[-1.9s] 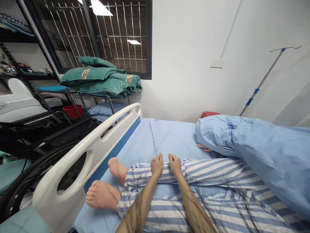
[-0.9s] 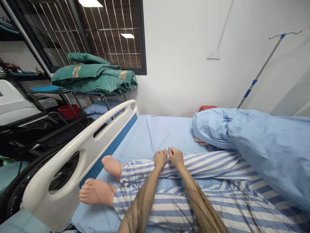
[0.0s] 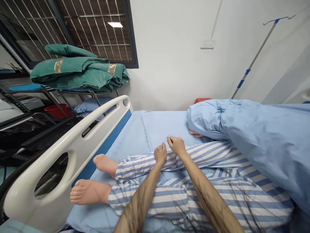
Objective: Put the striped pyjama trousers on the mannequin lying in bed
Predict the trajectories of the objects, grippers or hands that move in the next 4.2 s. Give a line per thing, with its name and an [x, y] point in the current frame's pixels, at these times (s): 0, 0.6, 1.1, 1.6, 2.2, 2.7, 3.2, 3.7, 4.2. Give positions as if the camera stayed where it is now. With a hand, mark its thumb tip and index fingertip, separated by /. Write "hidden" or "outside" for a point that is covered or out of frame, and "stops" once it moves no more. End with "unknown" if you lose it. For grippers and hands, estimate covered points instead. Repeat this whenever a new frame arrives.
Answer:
left hand: [163, 143]/[166, 150] [173, 140]/[177, 147] [176, 143]/[178, 151] [186, 138]/[188, 146] [187, 142]/[188, 150] [196, 134]/[199, 141] [197, 137]/[199, 145] [202, 132]/[206, 138] [204, 137]/[205, 141]
right hand: [169, 140]/[169, 146] [179, 139]/[179, 147] [185, 134]/[188, 142] [190, 137]/[191, 144] [199, 136]/[201, 143] [200, 136]/[199, 143] [207, 133]/[202, 137] [208, 133]/[202, 137] [213, 131]/[208, 136]

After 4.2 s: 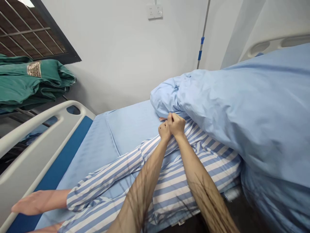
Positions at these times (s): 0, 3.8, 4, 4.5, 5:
blue and white striped pyjama trousers: [162, 167] [156, 173] stops
left hand: [167, 122]/[170, 125] [108, 157]/[116, 161] [109, 151]/[116, 158] [118, 150]/[124, 154] [116, 149]/[122, 156]
right hand: [169, 115]/[168, 121] [114, 151]/[119, 159] [116, 150]/[121, 158] [117, 149]/[120, 157] [128, 147]/[129, 155]

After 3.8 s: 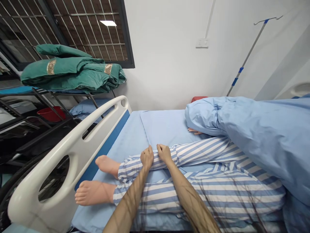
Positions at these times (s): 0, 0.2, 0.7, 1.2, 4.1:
left hand: [149, 146]/[152, 152] [153, 141]/[155, 149] [158, 143]/[159, 148] [157, 142]/[160, 149] [192, 137]/[194, 143]
right hand: [158, 143]/[160, 150] [160, 142]/[162, 150] [161, 141]/[161, 149] [166, 143]/[165, 150] [203, 130]/[200, 136]

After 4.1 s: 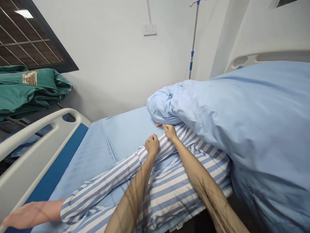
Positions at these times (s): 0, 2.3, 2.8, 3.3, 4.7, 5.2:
blue and white striped pyjama trousers: [157, 173] [141, 188] [146, 181] [154, 175] [155, 170] [157, 174]
left hand: [153, 135]/[158, 139] [90, 165]/[100, 166] [99, 165]/[110, 166] [100, 157]/[110, 160] [142, 144]/[145, 147] [142, 143]/[146, 148]
right hand: [161, 124]/[160, 131] [96, 165]/[103, 171] [98, 158]/[106, 164] [122, 150]/[127, 157] [139, 136]/[144, 144] [153, 131]/[156, 139]

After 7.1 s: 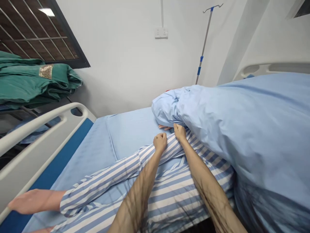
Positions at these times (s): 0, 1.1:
left hand: [163, 133]/[166, 139] [79, 172]/[77, 182]
right hand: [175, 122]/[173, 129] [169, 132]/[170, 136]

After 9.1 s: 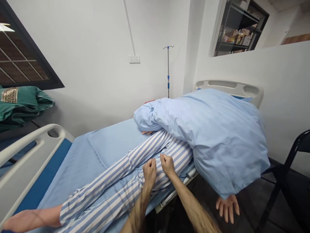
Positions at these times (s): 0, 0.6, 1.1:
right hand: [160, 154]/[163, 163] [164, 145]/[167, 154] [171, 146]/[172, 154]

